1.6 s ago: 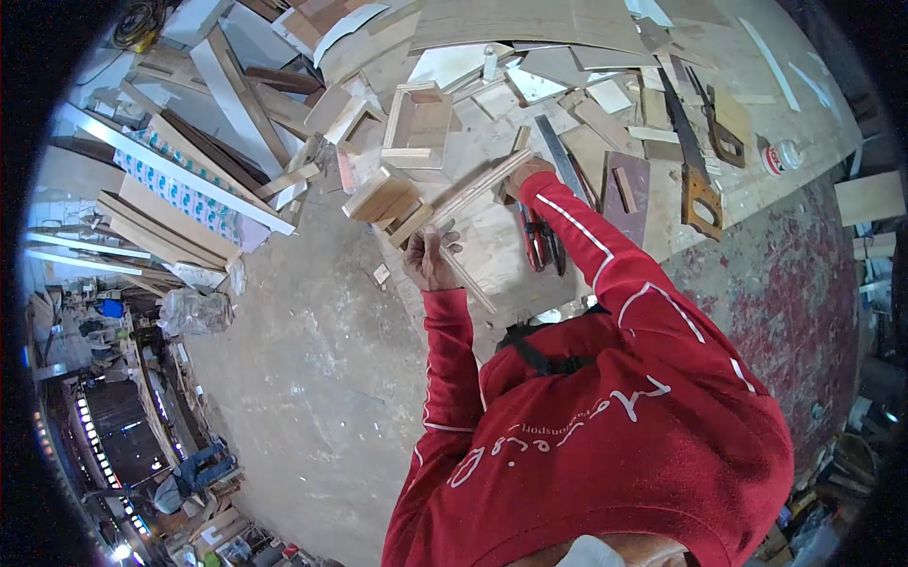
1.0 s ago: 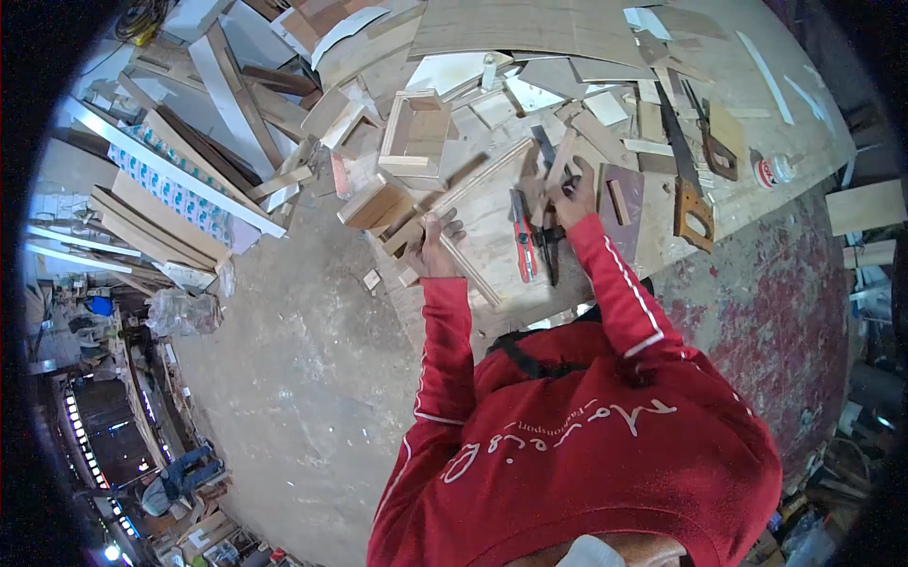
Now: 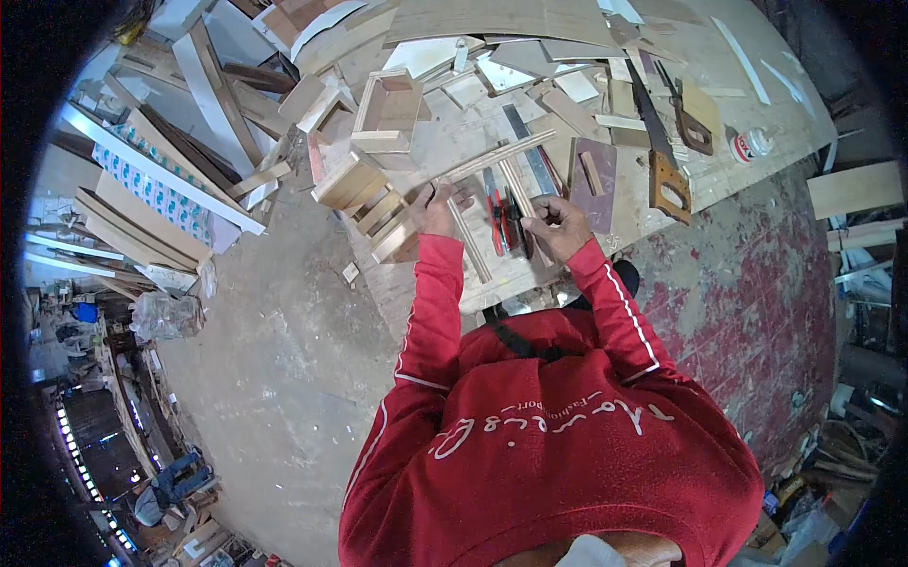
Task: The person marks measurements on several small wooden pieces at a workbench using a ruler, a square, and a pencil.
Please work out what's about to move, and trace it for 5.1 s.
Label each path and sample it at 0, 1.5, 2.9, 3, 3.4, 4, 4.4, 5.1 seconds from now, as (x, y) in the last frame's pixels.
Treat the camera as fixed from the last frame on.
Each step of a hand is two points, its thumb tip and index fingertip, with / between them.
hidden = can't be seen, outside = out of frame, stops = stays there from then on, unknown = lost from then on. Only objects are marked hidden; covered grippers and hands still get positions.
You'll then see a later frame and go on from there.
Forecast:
light wooden strip: (470, 241) (477, 248) (509, 224) (506, 225) (506, 227) (506, 228) (509, 213) (521, 208)
light wooden strip: (526, 210) (539, 212) (518, 221) (515, 222) (515, 224) (514, 224) (515, 210) (530, 205)
light wooden strip: (494, 157) (531, 168) stops
left hand: (444, 181)/(446, 178) (466, 180)/(460, 178) (497, 178)/(498, 172) (500, 179)/(496, 168) (498, 178)/(494, 169) (494, 182)/(490, 176) (499, 181)/(491, 176) (489, 194)/(485, 174)
right hand: (525, 224)/(532, 209) (543, 211)/(544, 205) (519, 223)/(518, 203) (517, 224)/(515, 203) (517, 227)/(518, 203) (514, 233)/(520, 218) (515, 242)/(529, 222) (530, 241)/(548, 232)

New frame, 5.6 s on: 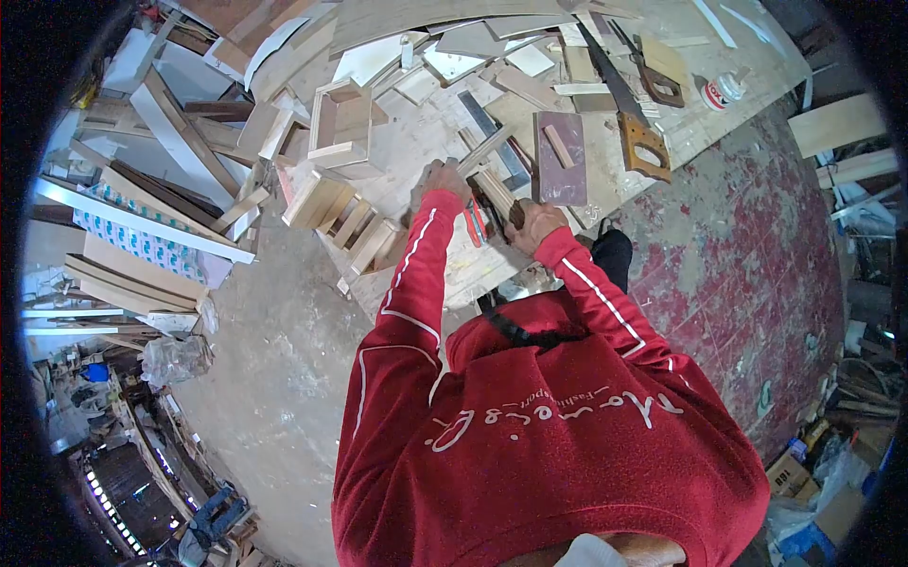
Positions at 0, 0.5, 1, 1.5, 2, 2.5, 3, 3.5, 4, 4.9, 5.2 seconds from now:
light wooden strip: (491, 194) (487, 196) (487, 200) (486, 201) (484, 203) (486, 199) (486, 201) (483, 202) (481, 203) (484, 231) (479, 235)
light wooden strip: (484, 149) (488, 154) (489, 159) (488, 161) (490, 162) (490, 160) (481, 157) (492, 159) (492, 159) (486, 163) (483, 170)

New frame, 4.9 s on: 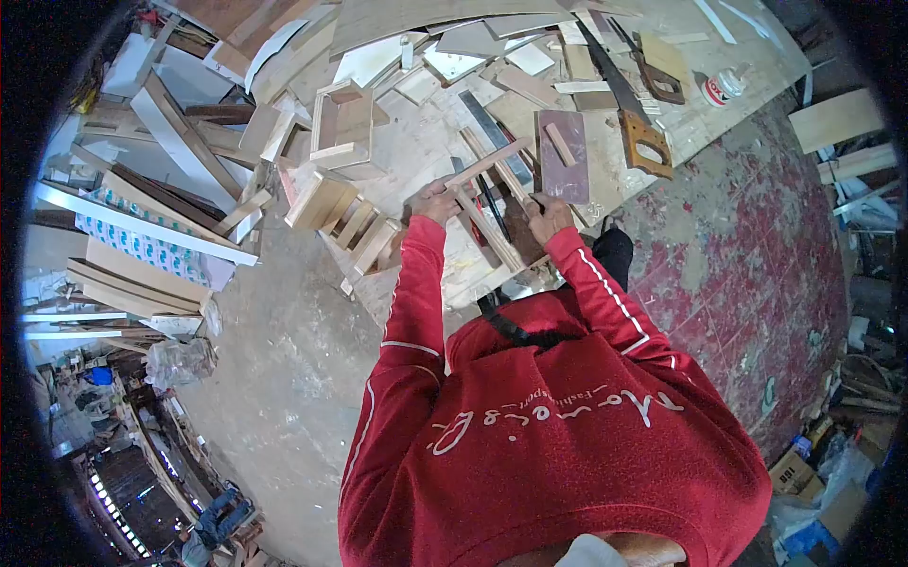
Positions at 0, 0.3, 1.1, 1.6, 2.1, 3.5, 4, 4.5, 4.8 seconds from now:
light wooden strip: (487, 230) (482, 234) (471, 247) stops
left hand: (456, 185)/(458, 176) (454, 192)/(454, 183) (450, 197)/(454, 189) (449, 201)/(450, 189) stops

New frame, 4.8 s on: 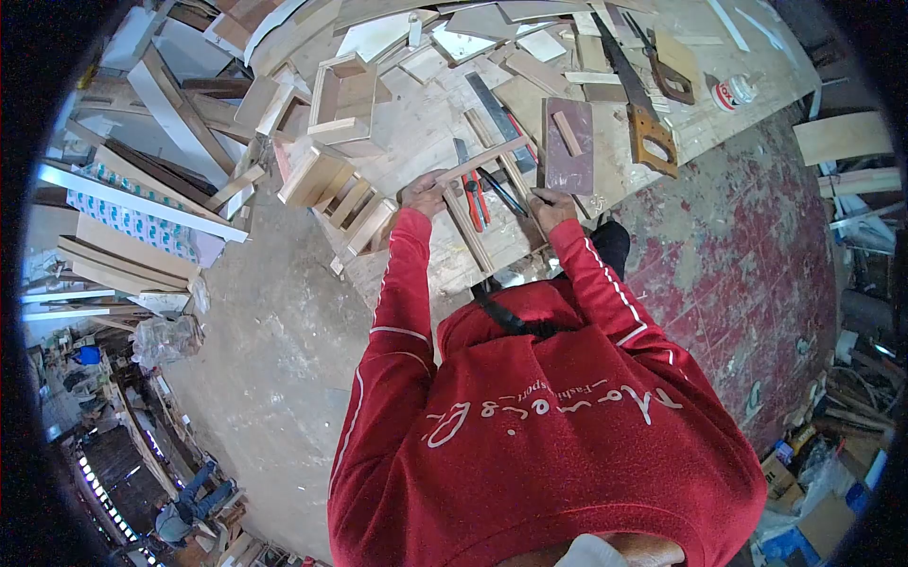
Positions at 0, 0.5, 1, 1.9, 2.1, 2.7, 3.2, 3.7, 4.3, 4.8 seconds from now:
light wooden strip: (522, 187) (521, 186) (523, 185) (518, 183) (516, 182) (511, 172) (507, 177) (512, 181) (518, 186) (518, 186)
light wooden strip: (482, 160) (481, 160) (480, 159) (467, 136) (453, 130) (457, 127) (462, 146) (475, 159) (459, 188) (398, 280)
red utility knife: (475, 198) (475, 198) (475, 198) (475, 198) (475, 198) (475, 198) (475, 198) (475, 198) (475, 198) (468, 178)
left hand: (443, 182)/(445, 171) (444, 181)/(446, 171) (446, 183)/(448, 171) (445, 150)/(440, 147) (440, 122)/(429, 122) (459, 139)/(448, 122) (470, 155)/(460, 133) (483, 168)/(475, 147) (469, 193)/(463, 175) (428, 267)/(426, 247)
right hand: (531, 198)/(530, 193) (530, 197)/(529, 193) (532, 198)/(534, 191) (526, 202)/(530, 190) (530, 199)/(530, 190) (520, 195)/(521, 177) (507, 159)/(508, 146) (499, 158)/(492, 138) (499, 173)/(501, 171) (474, 212)/(487, 194)

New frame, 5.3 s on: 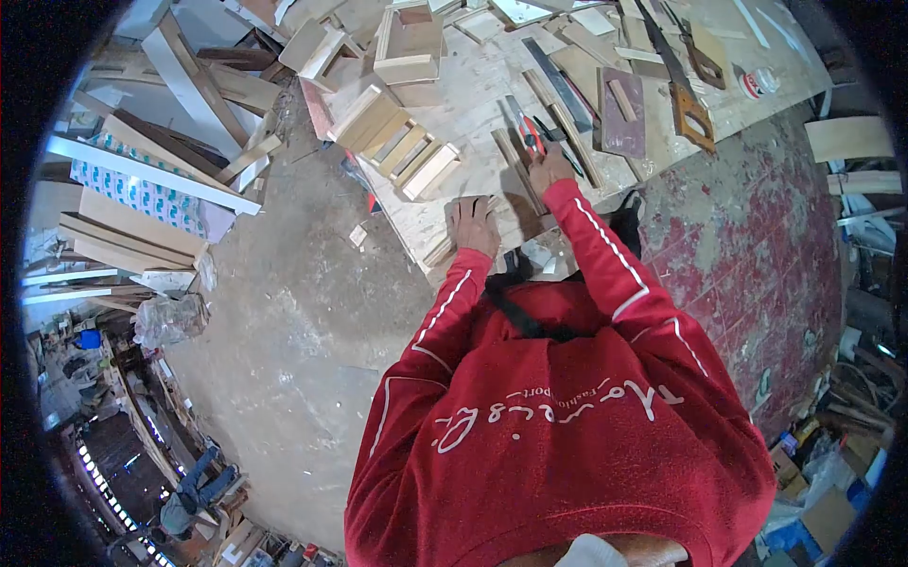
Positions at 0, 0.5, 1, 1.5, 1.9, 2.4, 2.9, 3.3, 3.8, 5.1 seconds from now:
light wooden strip: (458, 234) (467, 240) (474, 247) (473, 248) (476, 247) (474, 248) (473, 247) (475, 247) (491, 240) (491, 231)
red utility knife: (531, 139) (547, 230) (543, 245) (536, 245) (547, 253) (542, 246) (537, 241) (549, 255) (575, 246) (572, 215)
left hand: (493, 216)/(485, 198) (504, 232)/(506, 215) (513, 236)/(512, 223) (513, 237)/(511, 225) (515, 234)/(511, 223) (515, 236)/(511, 224) (514, 235)/(511, 225) (511, 230)/(505, 216) (447, 212)/(430, 200) (455, 260)/(434, 243)
right hand: (536, 155)/(548, 152) (546, 246)/(544, 250) (536, 254)/(543, 249) (530, 259)/(539, 253) (541, 273)/(549, 265) (532, 252)/(539, 251) (530, 253)/(537, 251) (542, 266)/(550, 262) (550, 244)/(543, 255) (540, 223)/(544, 225)

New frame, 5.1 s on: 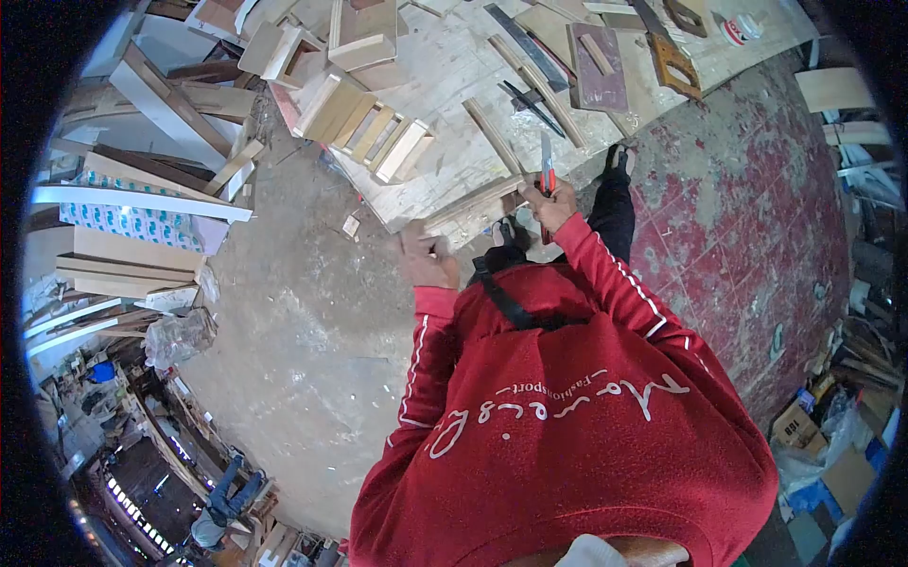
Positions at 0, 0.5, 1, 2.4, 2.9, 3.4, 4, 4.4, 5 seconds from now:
light wooden strip: (552, 108) (552, 108) (552, 108) (512, 118) (484, 110) stops
light wooden strip: (471, 204) (494, 181) (476, 142) (476, 116) (461, 101) (464, 97) (461, 100) (459, 105) (453, 113)
red utility knife: (548, 176) (542, 144) (519, 104) stops
black pen: (535, 109) (535, 109) (535, 109) (515, 101) (487, 90) (538, 69) (537, 69) (576, 46) (501, 41)
short wooden block: (596, 54) (596, 54) (596, 54) (596, 54) (596, 54) (596, 54) (596, 54) (593, 48) (491, 52)
left hand: (437, 238)/(413, 224) (480, 186)/(464, 166) (483, 173)/(466, 155) (494, 129)/(478, 132) (478, 109)/(461, 118) (487, 111)/(440, 100) (488, 121)/(460, 108) (494, 131)/(465, 114) (481, 132)/(468, 124)
right hand: (522, 190)/(527, 191) (524, 170)/(529, 176) (509, 128)/(521, 128) (509, 123)/(527, 127) (486, 103)/(509, 107) (542, 92)/(561, 76) (527, 88)/(546, 77) (566, 65)/(585, 53) (503, 66)/(524, 54)

